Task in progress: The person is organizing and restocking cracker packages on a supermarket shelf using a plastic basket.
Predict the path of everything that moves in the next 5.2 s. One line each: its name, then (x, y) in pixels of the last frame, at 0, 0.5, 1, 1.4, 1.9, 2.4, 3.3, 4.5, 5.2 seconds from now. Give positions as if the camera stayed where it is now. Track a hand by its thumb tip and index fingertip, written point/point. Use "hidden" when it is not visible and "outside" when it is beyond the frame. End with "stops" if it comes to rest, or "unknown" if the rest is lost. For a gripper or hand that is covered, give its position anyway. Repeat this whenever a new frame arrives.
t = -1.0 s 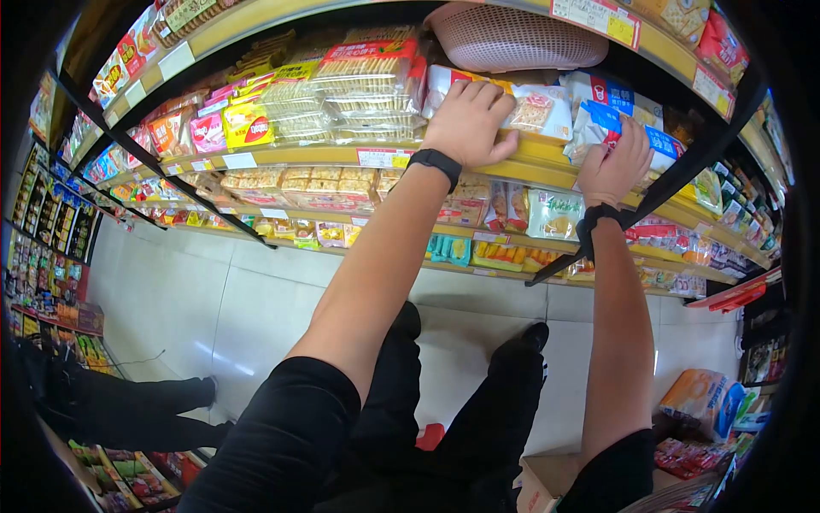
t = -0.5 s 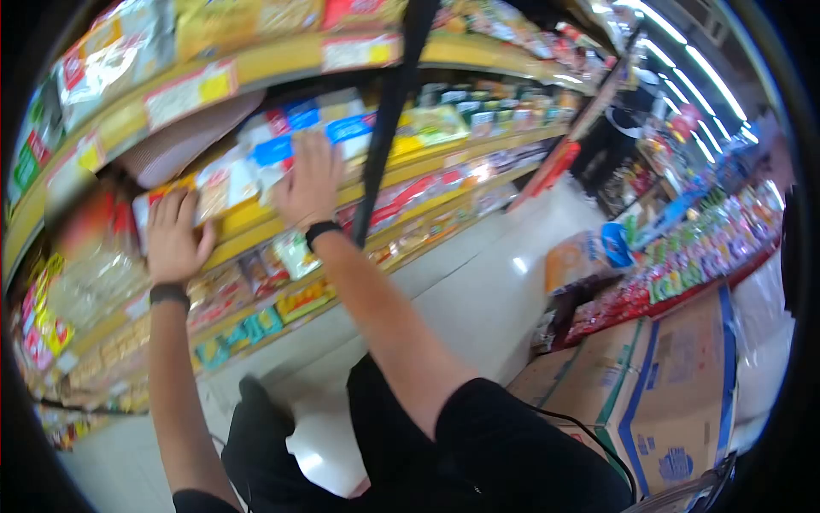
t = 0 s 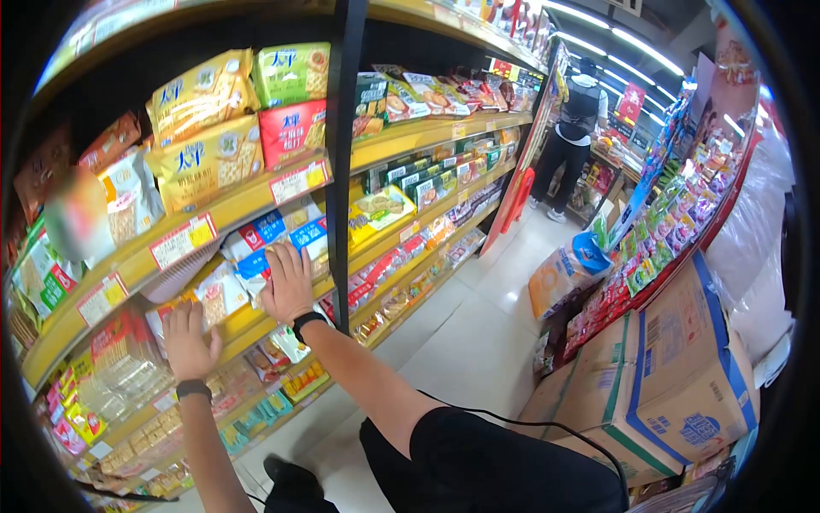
left hand: (210, 327)/(194, 300) (216, 331)/(195, 302) (276, 449)/(255, 414) (258, 480)/(232, 449) (194, 469)/(152, 425) (124, 398)/(66, 330) (116, 283)/(88, 268) (101, 276)/(76, 257) (101, 278)/(80, 260)
right hand: (268, 279)/(269, 248) (267, 279)/(268, 247) (280, 313)/(269, 266) (341, 380)/(314, 347) (356, 342)/(330, 287) (258, 273)/(234, 190) (185, 226)/(180, 196) (182, 229)/(181, 198) (184, 234)/(183, 199)

